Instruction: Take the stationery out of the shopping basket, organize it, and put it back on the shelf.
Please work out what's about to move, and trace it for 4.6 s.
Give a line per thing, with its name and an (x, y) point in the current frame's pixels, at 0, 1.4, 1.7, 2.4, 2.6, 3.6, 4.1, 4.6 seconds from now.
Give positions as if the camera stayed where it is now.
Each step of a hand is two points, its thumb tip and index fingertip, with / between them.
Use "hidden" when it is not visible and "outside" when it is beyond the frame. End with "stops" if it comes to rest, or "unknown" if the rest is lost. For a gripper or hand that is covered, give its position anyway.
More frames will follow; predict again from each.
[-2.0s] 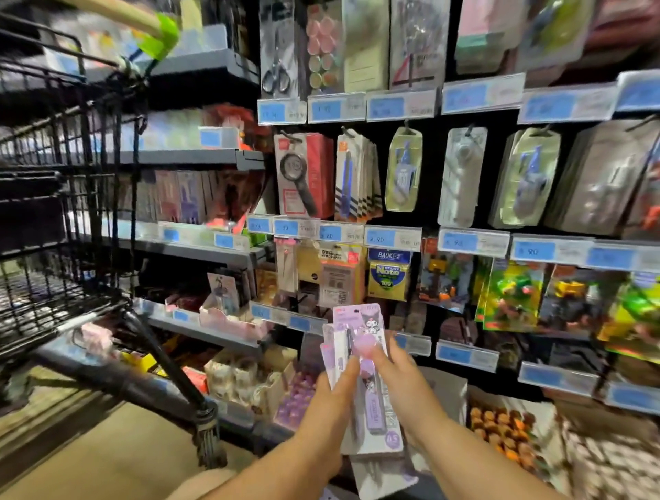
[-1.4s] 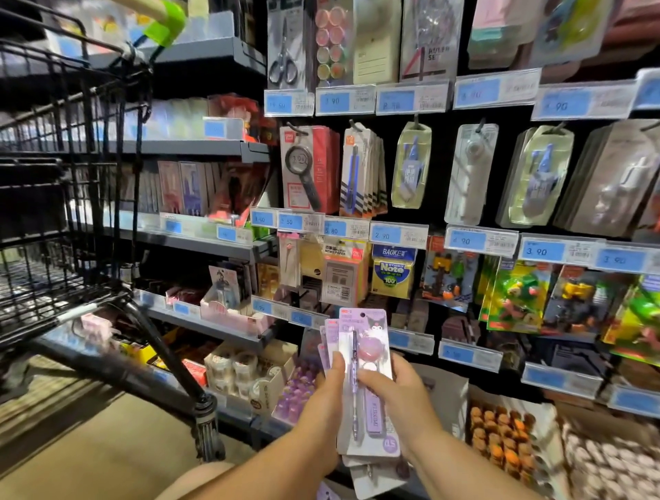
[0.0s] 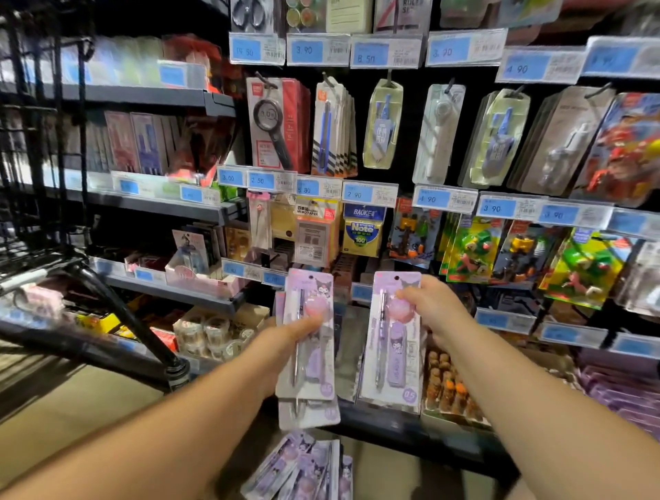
purple mechanical pencil pack: (393, 340) (382, 337) (378, 332) (375, 334) (374, 331) (375, 339) (375, 341) (367, 337)
purple mechanical pencil pack: (307, 335) (330, 374) (326, 370) (326, 369) (328, 369) (330, 369) (330, 370) (336, 369)
left hand: (327, 318)/(319, 327) (337, 366)/(341, 363) (335, 361)/(334, 360) (334, 363)/(333, 361) (337, 362)/(336, 360) (338, 364)/(337, 361) (339, 363)/(335, 364) (347, 360)/(343, 363)
right hand: (396, 294)/(396, 291) (406, 332)/(405, 336) (398, 322)/(398, 327) (393, 336)/(388, 338) (396, 332)/(394, 332) (397, 335)/(392, 332) (398, 328)/(391, 320) (372, 328)/(379, 338)

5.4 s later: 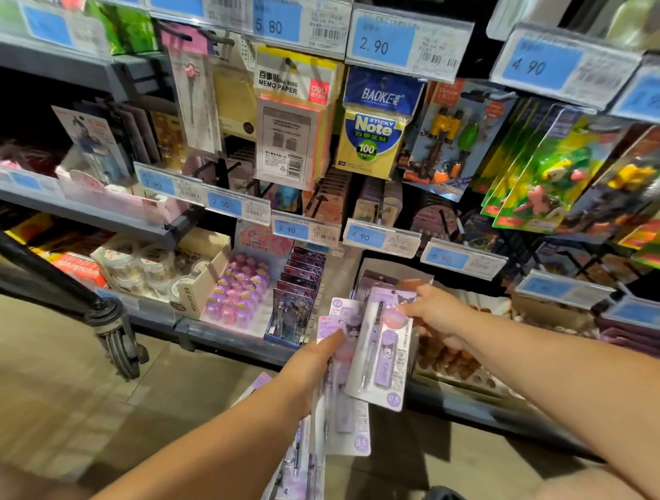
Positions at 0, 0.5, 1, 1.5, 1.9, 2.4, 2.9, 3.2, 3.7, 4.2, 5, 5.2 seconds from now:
purple mechanical pencil pack: (382, 348) (395, 315) (373, 297) (372, 295) (374, 299) (370, 307) (372, 298) stops
purple mechanical pencil pack: (349, 387) (340, 364) (334, 356) (335, 353) (336, 353) (341, 351) (342, 359) (354, 368) (399, 353) (417, 366) (373, 329) (397, 320)
purple mechanical pencil pack: (324, 379) (324, 380) (313, 376) (311, 375) (313, 374) (317, 374) (327, 375) (335, 377) (345, 370) (333, 373) (321, 375) (311, 380)
left hand: (345, 330)/(352, 342) (327, 330)/(335, 340) (318, 325)/(324, 333) (317, 323)/(323, 330) (319, 322)/(324, 331) (324, 323)/(328, 335) (338, 321)/(342, 329) (347, 322)/(355, 329) (348, 319)/(356, 331) (334, 313)/(331, 325) (344, 345)/(338, 334) (328, 348)/(326, 339)
right hand: (394, 310)/(392, 294) (416, 287)/(409, 278) (398, 287)/(397, 296) (395, 284)/(398, 284) (398, 285)/(390, 281) (393, 291)/(395, 284) (352, 302)/(362, 311) (361, 314)/(359, 315) (391, 314)/(384, 312) (386, 331)/(385, 330) (409, 315)/(405, 308) (427, 302)/(426, 295)

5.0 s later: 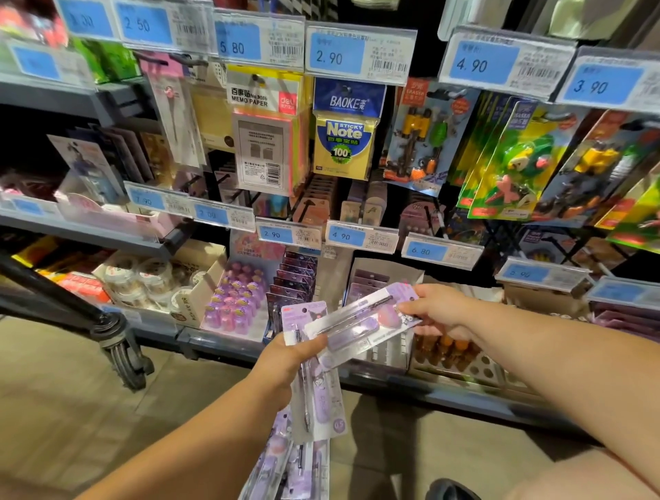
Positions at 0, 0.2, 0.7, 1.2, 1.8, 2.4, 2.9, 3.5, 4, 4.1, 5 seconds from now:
purple mechanical pencil pack: (363, 325) (386, 315) (373, 304) (361, 301) (362, 301) (360, 302) (360, 307) (360, 296) hidden hidden hidden
purple mechanical pencil pack: (313, 372) (305, 378) (305, 374) (299, 372) (299, 371) (297, 371) (300, 370) (329, 364) (366, 321) (368, 318) (368, 311)
left hand: (333, 342)/(329, 332) (320, 346)/(318, 338) (319, 339)/(316, 332) (310, 337)/(310, 329) (311, 337)/(311, 330) (308, 338)/(308, 330) (311, 337)/(310, 330) (341, 334)/(343, 323) (353, 283)/(354, 283) (357, 283)/(356, 281) (357, 288)/(357, 282)
right hand: (397, 310)/(393, 303) (414, 296)/(413, 289) (390, 285)/(392, 280) (377, 282)/(377, 285) (376, 282)/(379, 286) (382, 286)/(377, 287) (378, 290)/(377, 290) (339, 308)/(347, 313) (380, 290)/(376, 285) (383, 289)/(381, 291) (388, 290)/(384, 288)

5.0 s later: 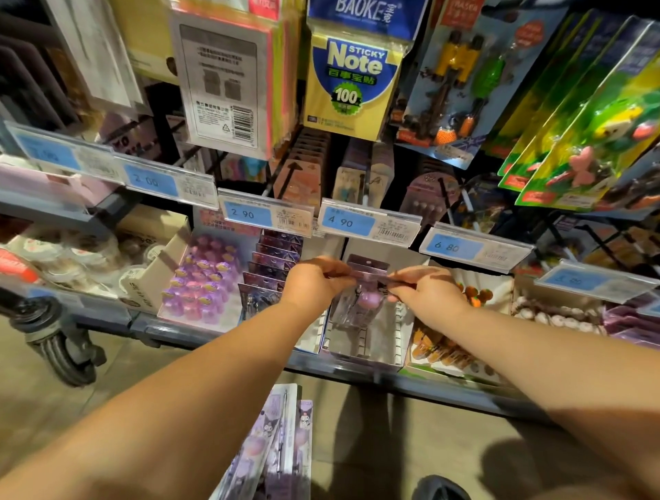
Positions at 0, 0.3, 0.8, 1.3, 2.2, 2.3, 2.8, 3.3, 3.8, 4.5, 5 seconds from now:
purple mechanical pencil pack: (362, 302) (363, 305) (359, 306) (359, 307) (354, 317) (350, 320) (355, 301) stops
stack of purple pencil packs: (273, 448) (273, 448) (273, 448) (273, 448) (273, 448) (273, 448) (273, 448) (263, 481) (261, 483) (253, 492) outside
purple mechanical pencil pack: hidden hidden hidden hidden hidden hidden (219, 412) (224, 411) (222, 417) (212, 421) (218, 436)
purple mechanical pencil pack: hidden hidden hidden hidden hidden hidden (272, 443) (274, 436) (270, 449) (255, 471) (246, 450)
left hand: (352, 279)/(352, 271) (353, 281)/(353, 273) (349, 281)/(347, 274) (349, 277)/(348, 276) (342, 293)/(328, 293) (332, 316)/(319, 319) (222, 419)/(204, 432) (231, 457)/(193, 411) (228, 460)/(190, 429) (213, 445)/(204, 439) (224, 450)/(225, 451)
right hand: (389, 282)/(385, 280) (390, 287)/(386, 288) (385, 285)/(384, 296) (384, 285)/(383, 288) (374, 280)/(388, 284) (352, 288)/(367, 298) (272, 421)/(293, 419) (257, 447)/(309, 423) (257, 456)/(278, 444) (254, 461)/(258, 449) (232, 445)/(241, 441)

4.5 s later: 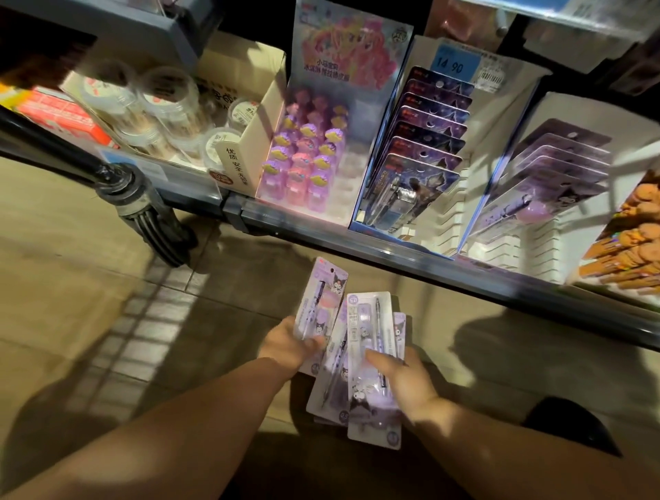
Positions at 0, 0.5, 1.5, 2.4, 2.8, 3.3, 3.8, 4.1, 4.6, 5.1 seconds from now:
stack of purple pencil packs: (345, 373) (345, 379) (343, 358) (354, 250) (396, 265) (417, 272) (397, 303) (408, 309) (409, 303) (390, 295)
purple mechanical pencil pack: (319, 314) (327, 330) (328, 319) (434, 187) (614, 258) outside (572, 294) (575, 310) (545, 278) (576, 250)
purple mechanical pencil pack: (372, 369) (361, 348) (362, 334) (357, 297) (517, 394) (558, 391) (489, 400) (523, 406) (516, 382) (474, 350)
left hand: (322, 338)/(312, 330) (337, 345)/(333, 344) (350, 339)/(319, 312) (460, 165)/(265, 147) (500, 194)/(380, 172) outside/(461, 198) (502, 327)/(460, 283) (528, 336)/(507, 292) (529, 323)/(491, 280) (484, 293)/(447, 274)
right hand: (367, 358)/(369, 347) (343, 341)/(349, 337) (322, 321)/(331, 313) (385, 115)/(361, 150) unknown

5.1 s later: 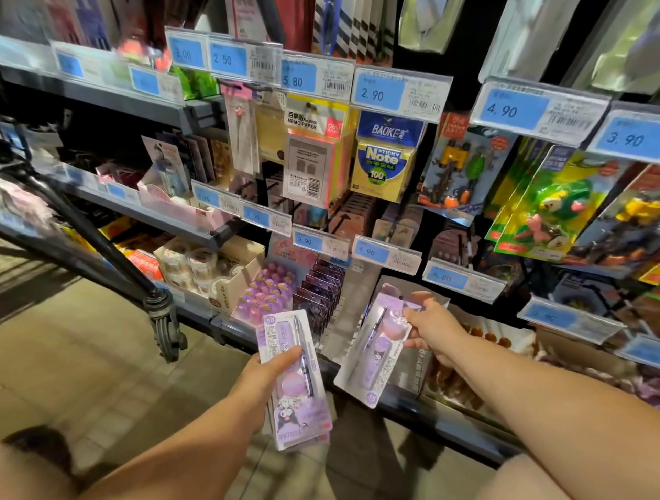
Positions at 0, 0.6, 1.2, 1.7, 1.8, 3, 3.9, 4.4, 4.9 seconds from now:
stack of purple pencil packs: (296, 385) (289, 393) (294, 390) (302, 390) (305, 390) (309, 394) (289, 382) (292, 389) (293, 389)
purple mechanical pencil pack: (377, 348) (387, 329) (371, 331) (371, 342) (372, 342) (371, 326) hidden hidden hidden
purple mechanical pencil pack: (295, 378) (292, 389) (299, 385) (307, 385) (310, 385) (336, 360) (351, 331) (382, 335) (377, 337)
left hand: (303, 351)/(301, 349) (295, 362)/(288, 365) (301, 359)/(290, 359) (310, 360)/(297, 358) (314, 357)/(300, 356) (312, 349)/(312, 346) (309, 361)/(292, 353) (305, 368)/(294, 363) (305, 368)/(299, 364)
right hand: (404, 310)/(405, 300) (407, 309)/(407, 301) (389, 309)/(389, 316) (393, 316)/(392, 324) (394, 315)/(405, 325) (341, 351)/(335, 351) (377, 317)/(375, 309) (388, 308)/(390, 303) (381, 311)/(378, 303)

